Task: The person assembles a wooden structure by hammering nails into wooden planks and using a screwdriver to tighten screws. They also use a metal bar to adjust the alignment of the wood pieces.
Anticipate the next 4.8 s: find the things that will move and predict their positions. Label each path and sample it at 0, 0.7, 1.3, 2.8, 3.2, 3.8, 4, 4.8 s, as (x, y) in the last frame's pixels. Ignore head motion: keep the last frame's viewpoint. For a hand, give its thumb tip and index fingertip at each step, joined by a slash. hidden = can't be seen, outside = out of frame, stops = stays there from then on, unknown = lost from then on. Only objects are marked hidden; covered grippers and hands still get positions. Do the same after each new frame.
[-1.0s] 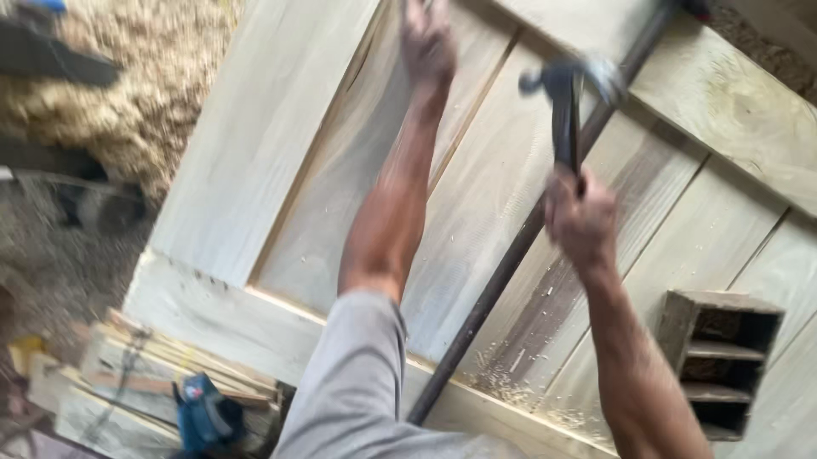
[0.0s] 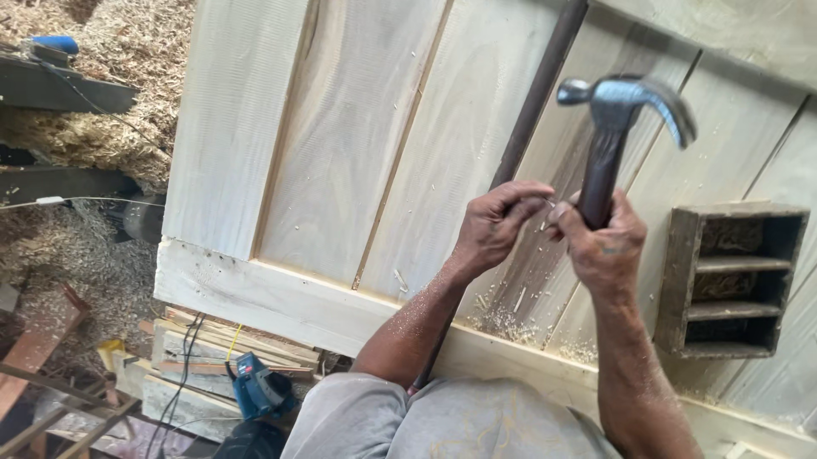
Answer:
claw hammer with dark handle: (605, 150) (634, 105) outside outside (606, 165) (640, 219) (641, 196) (732, 75)
small bunch of nails: (550, 204) hidden hidden (450, 171) (475, 166) hidden hidden hidden
left hand: (530, 190)/(543, 183) outside outside (444, 159)/(446, 160) (482, 155)/(482, 148) (622, 11)/(609, 42) (606, 20)/(601, 46) (618, 26)/(609, 47)
right hand: (561, 203)/(570, 198) (607, 136)/(601, 149) (584, 1)/(589, 19) (629, 6)/(606, 26) (597, 193)/(592, 201) (616, 254)/(615, 258) (616, 236)/(617, 240) (723, 95)/(708, 107)

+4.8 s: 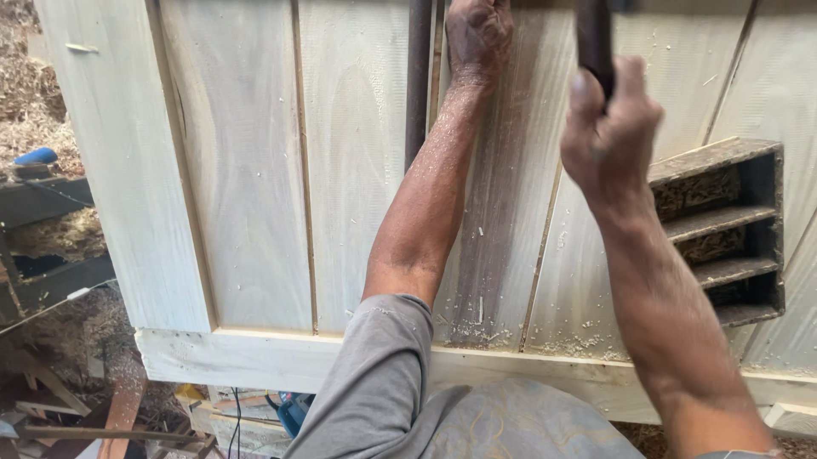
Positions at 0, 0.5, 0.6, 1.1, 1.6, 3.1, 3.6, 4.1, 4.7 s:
claw hammer with dark handle: (594, 32) outside outside (666, 12) (688, 64) (696, 188) outside (769, 42) (770, 42)
small bunch of nails: hidden hidden hidden (477, 260) (495, 273) hidden hidden hidden (486, 214)
left hand: outside/(500, 7) outside (478, 49)/(484, 29) (473, 256)/(474, 249) (499, 274)/(507, 270) outside/(618, 10) outside/(631, 3) outside/(638, 0) (491, 206)/(489, 197)
right hand: (583, 64)/(587, 73) (574, 36)/(575, 66) (612, 43)/(596, 71) (634, 92)/(609, 96) (634, 109)/(592, 89) (663, 213)/(654, 232) outside/(784, 108) (810, 72)/(738, 105) (800, 80)/(719, 103)

